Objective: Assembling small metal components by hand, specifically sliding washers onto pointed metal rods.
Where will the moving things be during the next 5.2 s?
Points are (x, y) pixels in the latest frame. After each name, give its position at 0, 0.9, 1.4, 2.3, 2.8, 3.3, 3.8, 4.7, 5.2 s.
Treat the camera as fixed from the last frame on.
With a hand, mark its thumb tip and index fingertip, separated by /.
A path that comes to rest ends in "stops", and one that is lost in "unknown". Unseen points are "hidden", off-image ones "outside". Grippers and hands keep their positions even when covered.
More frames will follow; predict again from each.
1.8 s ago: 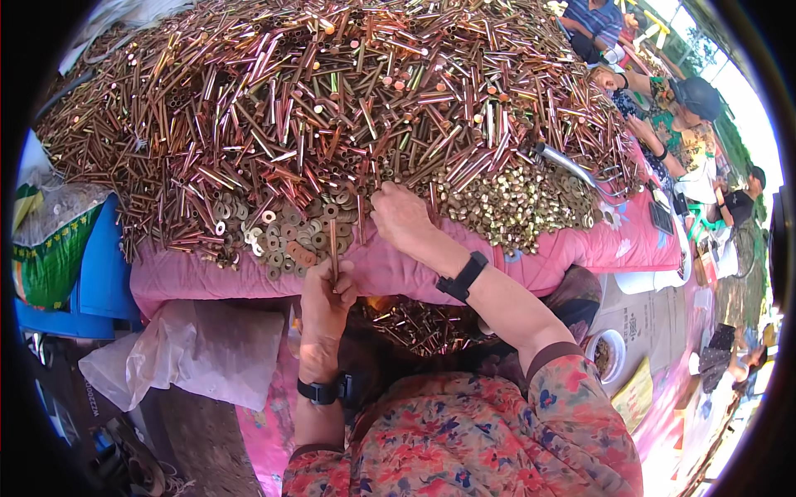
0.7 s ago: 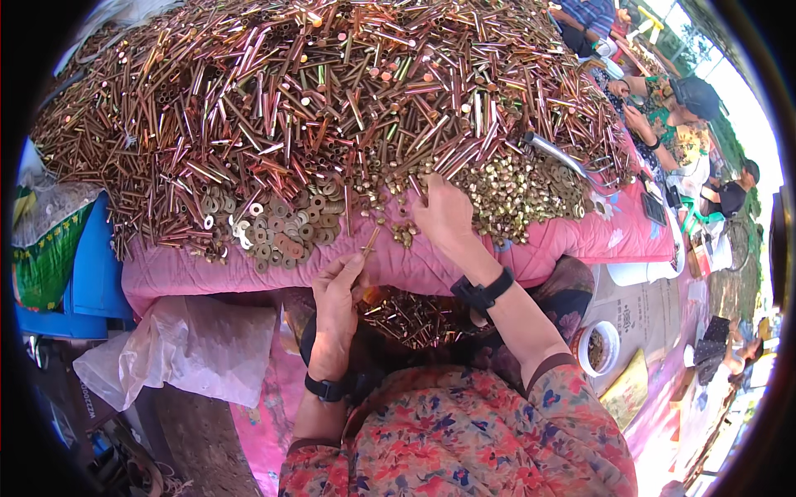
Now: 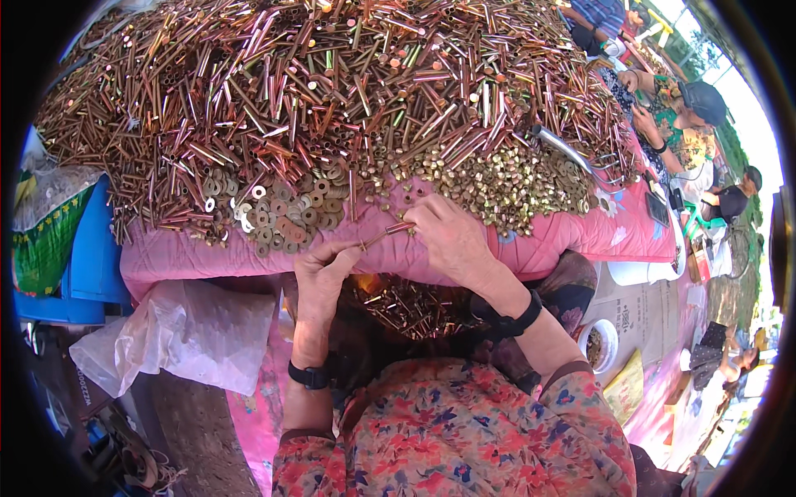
brass-coloured threaded rod: (366, 245) (370, 254) (372, 254) (396, 262) (397, 265) (399, 271) (400, 271) (397, 270) hidden
copper-coloured metal sleeve: (400, 227) (376, 248) (378, 248) (403, 259) (403, 263) (406, 268) (406, 269) (401, 268) hidden
small brass nut: hidden hidden (408, 219) (418, 250) (418, 255) (421, 263) (421, 264) (416, 263) hidden
left hand: (353, 252)/(357, 245) (364, 253)/(368, 254) (362, 255)/(364, 253) (385, 266)/(383, 265) (382, 267)/(381, 267) (387, 271)/(386, 270) (387, 272)/(384, 271) (385, 271)/(384, 270) (377, 224)/(371, 217)
right hand: (422, 230)/(415, 219) (420, 199)/(421, 188) (417, 217)/(411, 211) (418, 251)/(422, 259) (419, 258)/(419, 254) (420, 255)/(425, 260) (416, 266)/(423, 261) (414, 258)/(420, 259) (406, 216)/(423, 224)

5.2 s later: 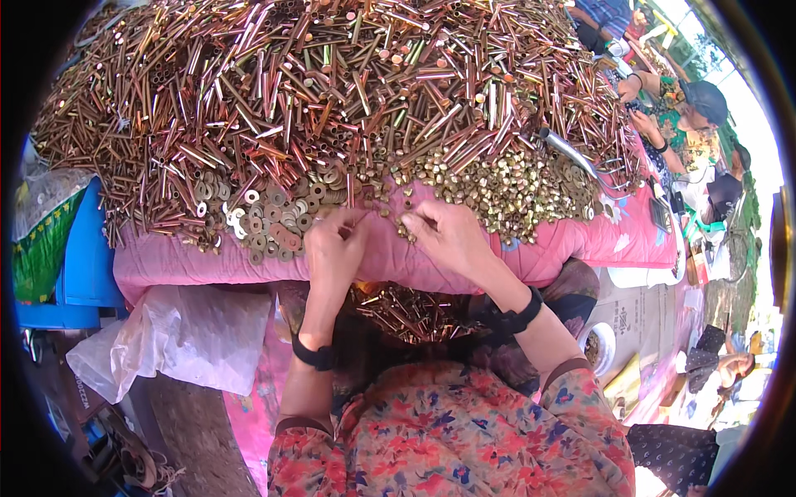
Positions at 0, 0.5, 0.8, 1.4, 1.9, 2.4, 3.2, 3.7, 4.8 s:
copper-coloured metal sleeve: (350, 191) (336, 203) (353, 213) (362, 191) (352, 189) (375, 210) stops
brass-coloured threaded rod: hidden hidden hidden hidden hidden hidden hidden (315, 198) (382, 232)
left hand: (375, 231)/(369, 223) (346, 210)/(339, 202) (353, 218)/(351, 206) (359, 205)/(364, 203) (349, 205)/(352, 201) (356, 206)/(351, 191) (378, 206)/(383, 176) (323, 208)/(332, 198) (377, 240)/(384, 243)
right hand: (405, 224)/(423, 232) (379, 187)/(389, 185) (394, 195)/(400, 195) (392, 176)/(393, 175) (389, 152)/(399, 147) (398, 146)/(402, 142) (400, 212)/(402, 226) (411, 230)/(417, 222) (417, 202)/(420, 199)

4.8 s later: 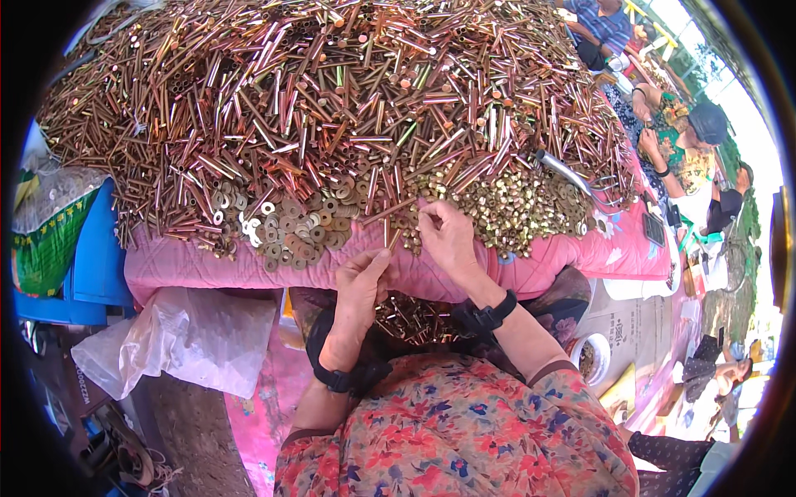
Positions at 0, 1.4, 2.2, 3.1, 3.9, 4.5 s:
copper-coloured metal sleeve: (386, 232) (385, 234) (427, 226) (380, 252) (410, 264) (402, 285)
brass-coloured threaded rod: (391, 245) (368, 255) (391, 256) (377, 257) (399, 269) (392, 286)
flat metal washer: hidden (367, 257) (383, 264) hidden hidden hidden
small brass nut: hidden hidden hidden hidden (423, 254) (407, 282)
left hand: (385, 252)/(391, 255) (361, 260)/(361, 262) (376, 265)/(376, 268) (366, 257)/(370, 256) (388, 267)/(388, 270) (383, 284)/(383, 282)
right hand: (423, 218)/(425, 215) (393, 232)/(404, 218) (418, 233)/(417, 226) (427, 228)/(426, 219) (421, 259)/(417, 251) (409, 270)/(420, 280)

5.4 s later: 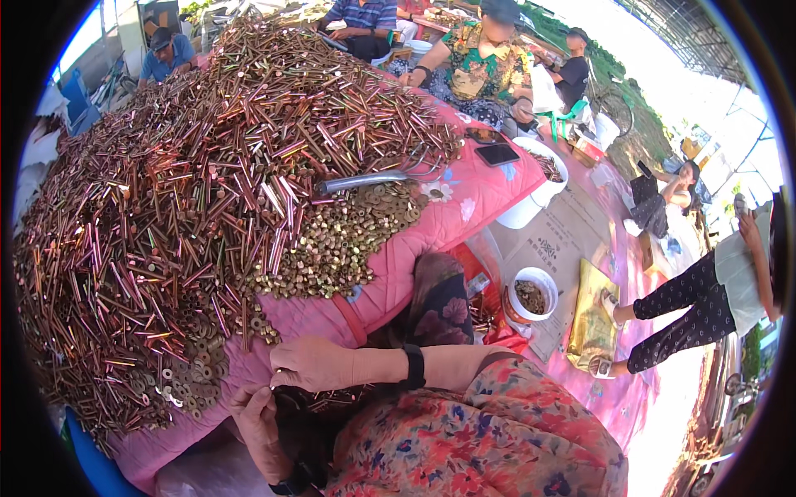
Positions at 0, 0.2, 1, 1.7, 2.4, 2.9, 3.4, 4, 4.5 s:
brass-coloured threaded rod: (245, 323) (245, 323) (245, 323) (235, 345) (246, 373) (232, 370) (244, 373) (264, 383) (249, 375)
copper-coloured metal sleeve: hidden hidden hidden hidden (227, 307) (231, 298) (250, 352) (248, 362) (246, 370)
left hand: (265, 388)/(263, 389) (264, 391)/(263, 392) (289, 386)/(291, 384) (238, 358)/(241, 355) (245, 369)/(258, 370) (233, 377)/(239, 378) (242, 380)/(246, 379) (264, 370)/(273, 371) (249, 379)/(249, 377)
right hand: (275, 380)/(286, 369) (271, 381)/(287, 372) (287, 365)/(302, 357) (262, 322)/(266, 314) (251, 359)/(244, 352) (244, 304)/(244, 293) (278, 339)/(256, 338) (283, 384)/(277, 381) (266, 307)/(266, 302)

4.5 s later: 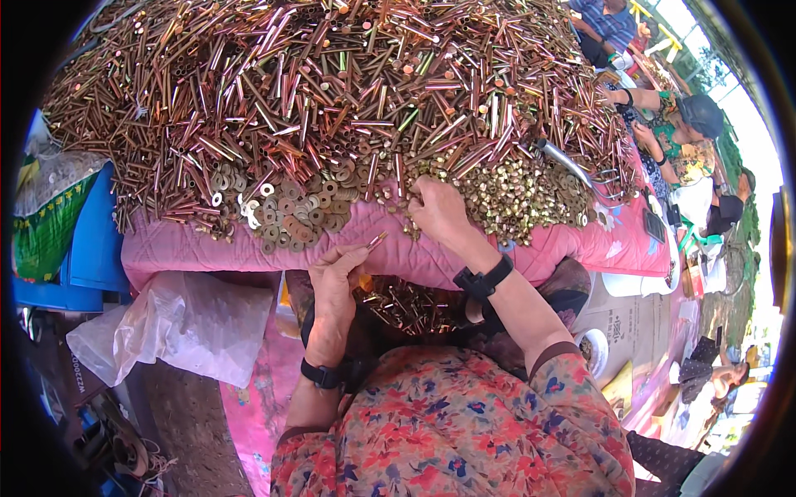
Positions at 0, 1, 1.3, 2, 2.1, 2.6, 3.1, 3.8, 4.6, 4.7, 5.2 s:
brass-coloured threaded rod: (369, 247) (378, 263) (383, 261) (395, 270) (395, 269) (396, 271) (398, 272) hidden hidden hidden hidden
copper-coloured metal sleeve: (376, 241) (387, 257) (391, 255) (403, 267) (401, 265) (403, 269) (403, 270) hidden hidden hidden hidden
small brass nut: hidden (412, 231) (416, 240) (417, 258) (414, 259) (415, 264) (417, 265) hidden hidden hidden hidden
brass-coloured threaded rod: hidden hidden hidden hidden hidden hidden hidden hidden (327, 239) (337, 255) (336, 256)
left hand: (363, 251)/(362, 249) (369, 260)/(369, 262) (370, 258)/(370, 264) (386, 268)/(384, 270) (386, 268)/(385, 270) (389, 270)/(386, 270) (389, 271)/(386, 272) (409, 166)/(406, 165) (315, 202)/(324, 199) (324, 218)/(334, 212) (331, 242)/(332, 237)
right hand: (417, 199)/(420, 194) (419, 242)/(412, 229) (417, 245)/(412, 234) (414, 260)/(420, 258) (417, 255)/(419, 257) (417, 258)/(423, 256) (412, 270)/(422, 263) (423, 229)/(430, 228) (401, 206)/(409, 199) (393, 201)/(401, 194) (355, 206)/(352, 195)

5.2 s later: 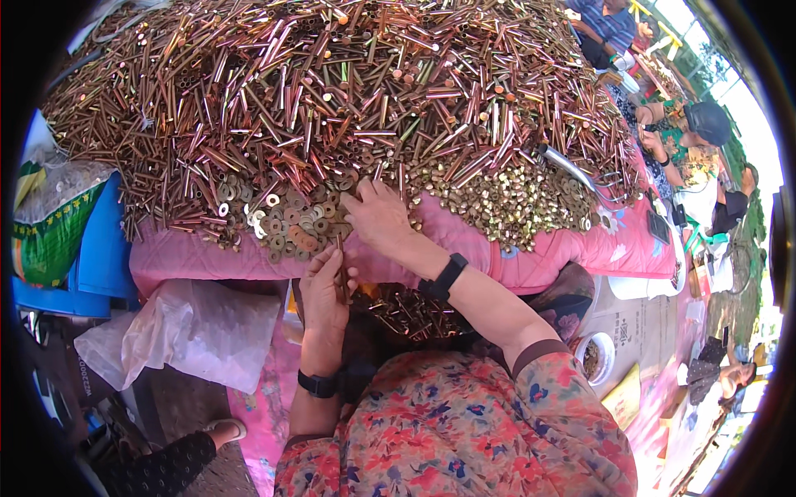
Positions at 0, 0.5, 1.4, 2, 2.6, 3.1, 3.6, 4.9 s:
brass-coloured threaded rod: (341, 265) (328, 267) (348, 232) (362, 259) (388, 250) (370, 255) (364, 244) (376, 256)
flat metal washer: hidden hidden hidden hidden (404, 228) (373, 248) (368, 240) hidden
copper-coloured metal sleeve: hidden hidden hidden hidden (408, 195) (408, 195) (401, 228) (381, 250)
left hand: (336, 251)/(336, 246) (321, 253)/(322, 250) (359, 233)/(352, 220) (362, 249)/(365, 242) (386, 249)/(388, 250) (367, 246)/(370, 249) (358, 249)/(360, 243) (372, 257)/(372, 256)
right hand: (359, 215)/(355, 204) (344, 233)/(335, 205) (378, 236)/(375, 209) (403, 222)/(403, 218) (412, 226)/(413, 221) (423, 203)/(423, 193) (426, 226)/(418, 217) (425, 233)/(426, 228)

